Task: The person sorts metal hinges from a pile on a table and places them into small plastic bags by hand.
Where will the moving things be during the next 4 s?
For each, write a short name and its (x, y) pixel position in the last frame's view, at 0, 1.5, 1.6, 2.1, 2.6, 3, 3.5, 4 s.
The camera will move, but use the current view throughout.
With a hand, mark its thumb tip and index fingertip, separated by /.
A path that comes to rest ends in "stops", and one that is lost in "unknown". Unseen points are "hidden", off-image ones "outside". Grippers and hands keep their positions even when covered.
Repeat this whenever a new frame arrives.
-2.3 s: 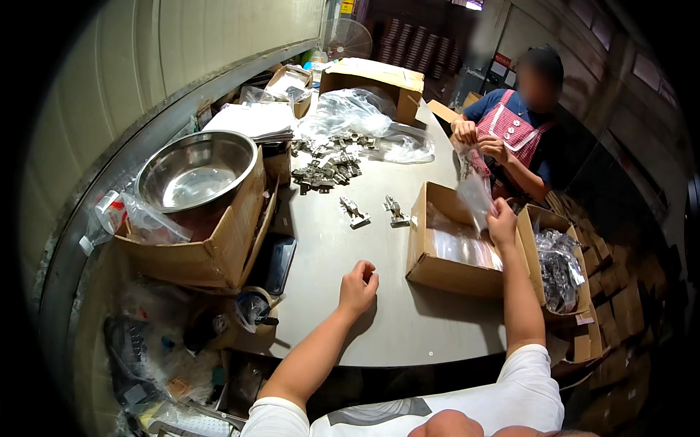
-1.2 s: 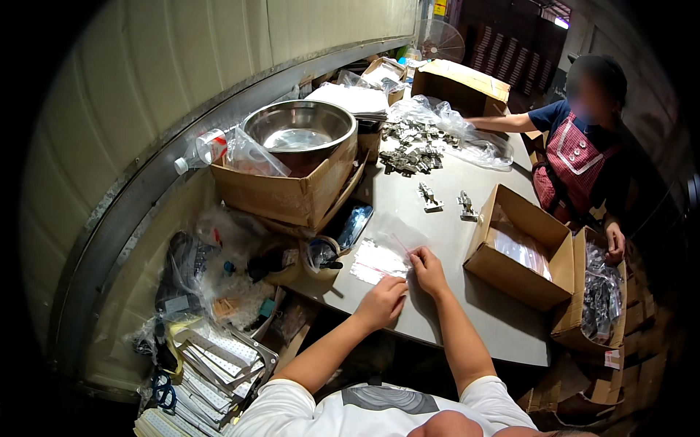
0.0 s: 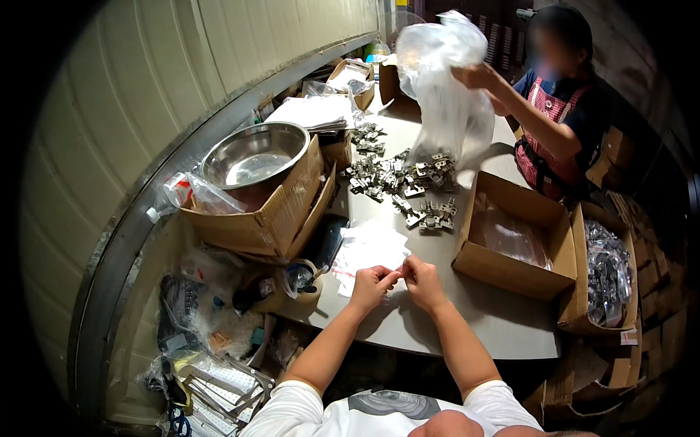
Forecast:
small clear zip bag: (387, 260) (400, 290) (410, 288) (416, 289) (407, 291) (397, 284) (400, 286) (409, 296)
metal hinge: (436, 222) (463, 316) (469, 321) (439, 321) (411, 295) (390, 278) (394, 278) (402, 288)
metal hinge: hidden (447, 215) (447, 215) (447, 215) (447, 215) (447, 215) (424, 248) (428, 322)
left hand: (398, 272)/(396, 277) (391, 306)/(400, 289) (397, 309)/(405, 292) (405, 313)/(411, 292) (407, 317)/(415, 293) (398, 318)/(406, 296) (400, 315)/(405, 303) (410, 320)/(426, 296)
right hand: (406, 273)/(405, 269) (463, 328)/(479, 316) (470, 334)/(484, 326) (438, 330)/(448, 331) (409, 311)/(417, 307) (419, 283)/(424, 281) (434, 262)/(433, 260) (432, 328)/(428, 326)

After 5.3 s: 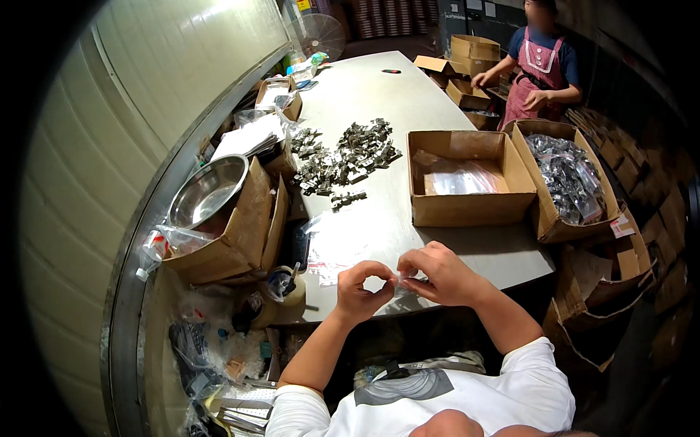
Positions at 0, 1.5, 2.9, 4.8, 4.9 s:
small clear zip bag: (398, 293) (551, 159) hidden hidden hidden
small clear zip bag: hidden (353, 254) (389, 276) (387, 263) (381, 266)
metal hinge: (348, 200) (348, 200) (348, 200) (387, 256) (382, 257)
left hand: (391, 281)/(386, 270) (349, 253)/(349, 251) (400, 291)/(399, 293) (407, 295)/(404, 272) (395, 296)/(392, 273)
right hand: (406, 284)/(407, 274) (449, 232)/(448, 219) (404, 283)/(397, 279) (409, 277)/(414, 273) (399, 268)/(404, 263)

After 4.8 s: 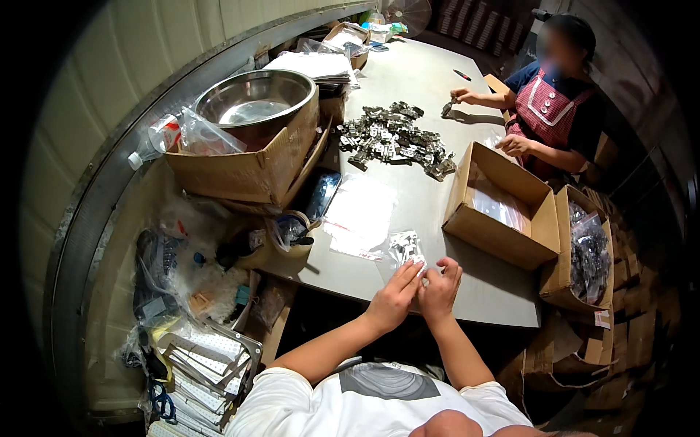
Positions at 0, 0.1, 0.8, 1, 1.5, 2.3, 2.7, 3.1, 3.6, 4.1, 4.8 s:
small clear zip bag: (405, 255) (394, 253) (390, 250) (396, 251) (410, 261) (421, 276) (448, 316) (456, 322) (463, 318) (591, 265) (592, 264)
metal hinge: (407, 248) (398, 245) (391, 242) (398, 247) (406, 247) hidden hidden hidden hidden hidden hidden
metal hinge: hidden hidden (409, 191) (424, 234) (427, 288) hidden hidden hidden hidden hidden hidden
left hand: (411, 294)/(420, 272) (398, 290)/(406, 267) (408, 295)/(414, 282) (403, 290)/(409, 278) (407, 290)/(426, 267) (383, 275)/(397, 269) (420, 296)/(407, 282) (428, 306)/(409, 296) (422, 296)/(395, 284) (346, 232)/(351, 224) (391, 272)/(397, 272)
right hand: (418, 277)/(426, 276) (413, 264)/(419, 262) (420, 198)/(420, 200) (440, 253)/(438, 253) (432, 292)/(424, 291) (425, 288)/(430, 284) (430, 304)/(437, 292) (440, 308)/(441, 304) (474, 318)/(479, 316) (615, 249)/(619, 255) (404, 270)/(404, 263)

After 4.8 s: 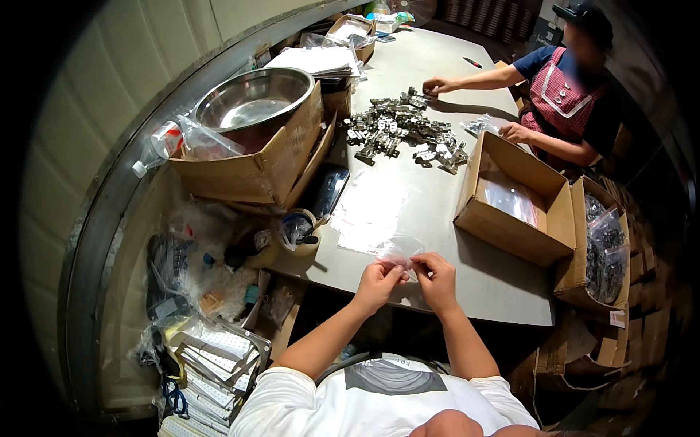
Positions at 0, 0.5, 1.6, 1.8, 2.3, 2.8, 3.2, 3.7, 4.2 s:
small clear zip bag: (400, 256) (413, 256) (408, 264) (403, 251) (404, 247) (401, 237) (402, 242) (400, 238) (412, 246)
metal hinge: hidden hidden (424, 144) (412, 182) (411, 247) (403, 231) (400, 235) (400, 228) hidden
metal hinge: hidden hidden hidden hidden (450, 164) (450, 164) (436, 172) (422, 275) (428, 260)
left hand: (401, 267)/(407, 267) (413, 279)/(414, 282) (388, 267)/(403, 253) (389, 260)/(399, 245) (418, 269)/(422, 247) (399, 272)/(406, 251) (401, 273)/(405, 264) (401, 268)/(406, 247) (416, 290)/(436, 267)
right hand: (414, 265)/(414, 258) (420, 288)/(421, 281) (423, 161)/(420, 156) (421, 188)/(425, 174) (416, 272)/(421, 264) (426, 203)/(429, 199) (436, 175)/(440, 173) (438, 292)/(432, 291) (422, 275)/(425, 267)

